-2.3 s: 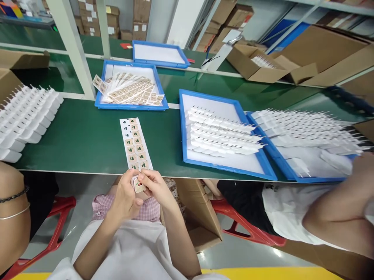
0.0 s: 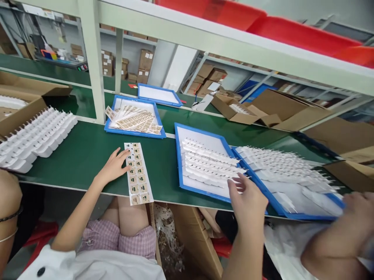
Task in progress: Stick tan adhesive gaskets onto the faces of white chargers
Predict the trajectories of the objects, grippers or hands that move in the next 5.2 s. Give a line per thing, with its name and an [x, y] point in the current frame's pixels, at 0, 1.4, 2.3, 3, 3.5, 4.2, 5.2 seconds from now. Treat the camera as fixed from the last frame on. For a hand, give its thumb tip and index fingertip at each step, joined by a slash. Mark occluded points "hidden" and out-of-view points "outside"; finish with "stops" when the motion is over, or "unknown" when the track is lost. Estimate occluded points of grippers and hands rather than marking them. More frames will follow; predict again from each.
white charger: hidden hidden [56, 160] [121, 210] [138, 221] [137, 219] [135, 223]
tan adhesive gasket: hidden [139, 167] [142, 171] [137, 210] [164, 212] [154, 223] [143, 227]
left hand: [130, 166]/[132, 154] [127, 164]/[125, 152] [61, 165]/[56, 158] [131, 226]/[127, 199] [154, 237]/[138, 210] [142, 241]/[144, 207] [138, 242]/[139, 219]
right hand: [218, 175]/[220, 167] [141, 170]/[143, 173] [142, 173]/[144, 175] [141, 212]/[145, 226] [165, 217]/[163, 235] [157, 221]/[164, 237] [147, 232]/[153, 244]

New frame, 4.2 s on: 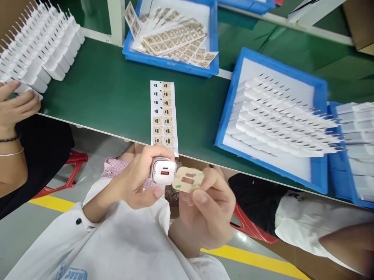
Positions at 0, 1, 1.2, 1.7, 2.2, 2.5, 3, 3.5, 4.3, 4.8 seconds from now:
white charger: [164, 171] [161, 176] [161, 176] [162, 175] [164, 166] [166, 166] [165, 163] [160, 165] [176, 170] [335, 163]
tan adhesive gasket: [188, 180] [170, 180] [169, 181] [170, 179] [166, 167] [168, 168] [166, 164] [170, 168] [176, 172] hidden
left hand: [168, 196]/[176, 159] [165, 199]/[167, 172] [164, 198]/[167, 172] [171, 193]/[169, 170] [168, 176]/[163, 163] [160, 167]/[164, 160] [156, 187]/[166, 158] [161, 194]/[166, 157] [181, 159]/[186, 169] [156, 120]/[159, 118]
right hand: [198, 182]/[200, 197] [177, 188]/[181, 199] [177, 188]/[180, 199] [177, 185]/[181, 197] [170, 171]/[175, 185] [156, 169]/[172, 176] [159, 160]/[174, 173] [157, 155]/[174, 171] [185, 161]/[169, 153] [339, 152]/[341, 154]

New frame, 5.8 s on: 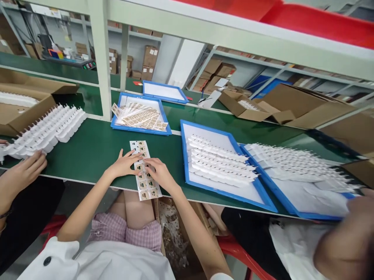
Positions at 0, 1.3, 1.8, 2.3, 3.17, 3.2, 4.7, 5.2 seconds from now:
white charger: hidden hidden [82, 147] [122, 173] [163, 220] [163, 220] [147, 211] [148, 212]
tan adhesive gasket: hidden [146, 174] [148, 170] [157, 172] [180, 190] [181, 189] [153, 216] [153, 216]
left hand: [142, 173]/[145, 157] [70, 136]/[64, 129] [85, 154]/[81, 143] [125, 175]/[123, 166] [167, 233]/[163, 209] [168, 235]/[163, 210] [149, 221]/[157, 205] [154, 223]/[158, 206]
right hand: [147, 166]/[143, 163] [147, 170]/[148, 175] [151, 169]/[152, 174] [158, 177]/[159, 184] [177, 194]/[179, 207] [178, 194]/[179, 207] [156, 218]/[162, 231] [157, 216]/[163, 230]

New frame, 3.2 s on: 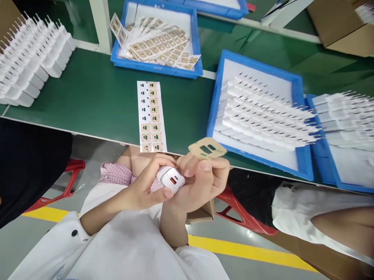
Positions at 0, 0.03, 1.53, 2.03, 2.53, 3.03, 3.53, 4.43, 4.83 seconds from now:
white charger: [172, 180] [171, 180] [152, 172] [153, 172] [155, 170] [153, 162] [148, 161] [151, 160] [155, 168]
tan adhesive gasket: [207, 149] [209, 147] [159, 177] [160, 176] [160, 174] [154, 164] [148, 164] [151, 163] [155, 172]
left hand: [175, 195]/[173, 168] [175, 197]/[172, 169] [152, 185]/[167, 165] [160, 187]/[167, 167] [161, 177]/[167, 164] [153, 159]/[161, 157] [129, 152]/[153, 157] [136, 159]/[157, 157] [142, 155]/[156, 159]
right hand: [201, 154]/[198, 170] [202, 154]/[199, 170] [164, 180]/[168, 193] [164, 178]/[170, 192] [164, 176]/[168, 188] [162, 165]/[168, 176] [155, 158]/[157, 170] [150, 151]/[165, 168] [162, 162]/[162, 167]

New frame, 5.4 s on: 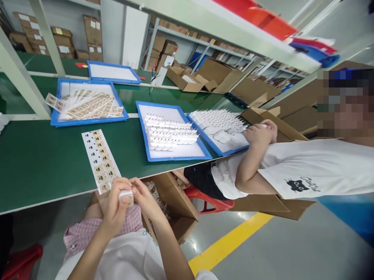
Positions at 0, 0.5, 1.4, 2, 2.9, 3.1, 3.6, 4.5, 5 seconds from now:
white charger: [126, 197] [157, 167] hidden hidden hidden hidden hidden hidden hidden
white charger: hidden hidden hidden hidden hidden hidden [5, 163] [95, 208] [94, 215]
tan adhesive gasket: hidden hidden hidden hidden [104, 162] [107, 171] [107, 166] [100, 207] [103, 215]
left hand: [125, 193]/[132, 190] [131, 182]/[137, 166] [105, 173]/[106, 151] [104, 171]/[104, 159] [81, 161]/[75, 146] outside [6, 164]/outside [107, 215]/[102, 194] [103, 240]/[109, 201]
right hand: [133, 185]/[129, 187] [161, 165]/[154, 161] [189, 142]/[188, 141] [101, 162]/[98, 163] [106, 163]/[111, 166] [101, 166]/[109, 169] [106, 164]/[112, 167] [103, 205]/[112, 215] [106, 212]/[116, 224]

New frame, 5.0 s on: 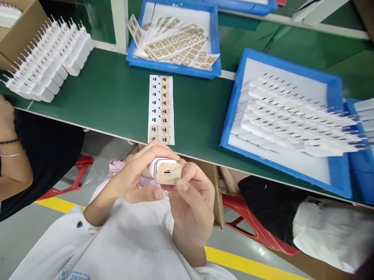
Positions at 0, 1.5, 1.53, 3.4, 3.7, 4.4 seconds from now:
white charger: [161, 169] [165, 168] [165, 168] [169, 148] [166, 149] [160, 150]
tan adhesive gasket: [169, 173] [171, 172] [171, 172] hidden hidden [156, 150]
left hand: [171, 202]/[181, 163] [179, 192]/[185, 163] [179, 191]/[185, 163] unknown
right hand: [179, 175]/[180, 191] [177, 172]/[181, 187] [177, 172]/[182, 187] [168, 141]/[169, 151] unknown

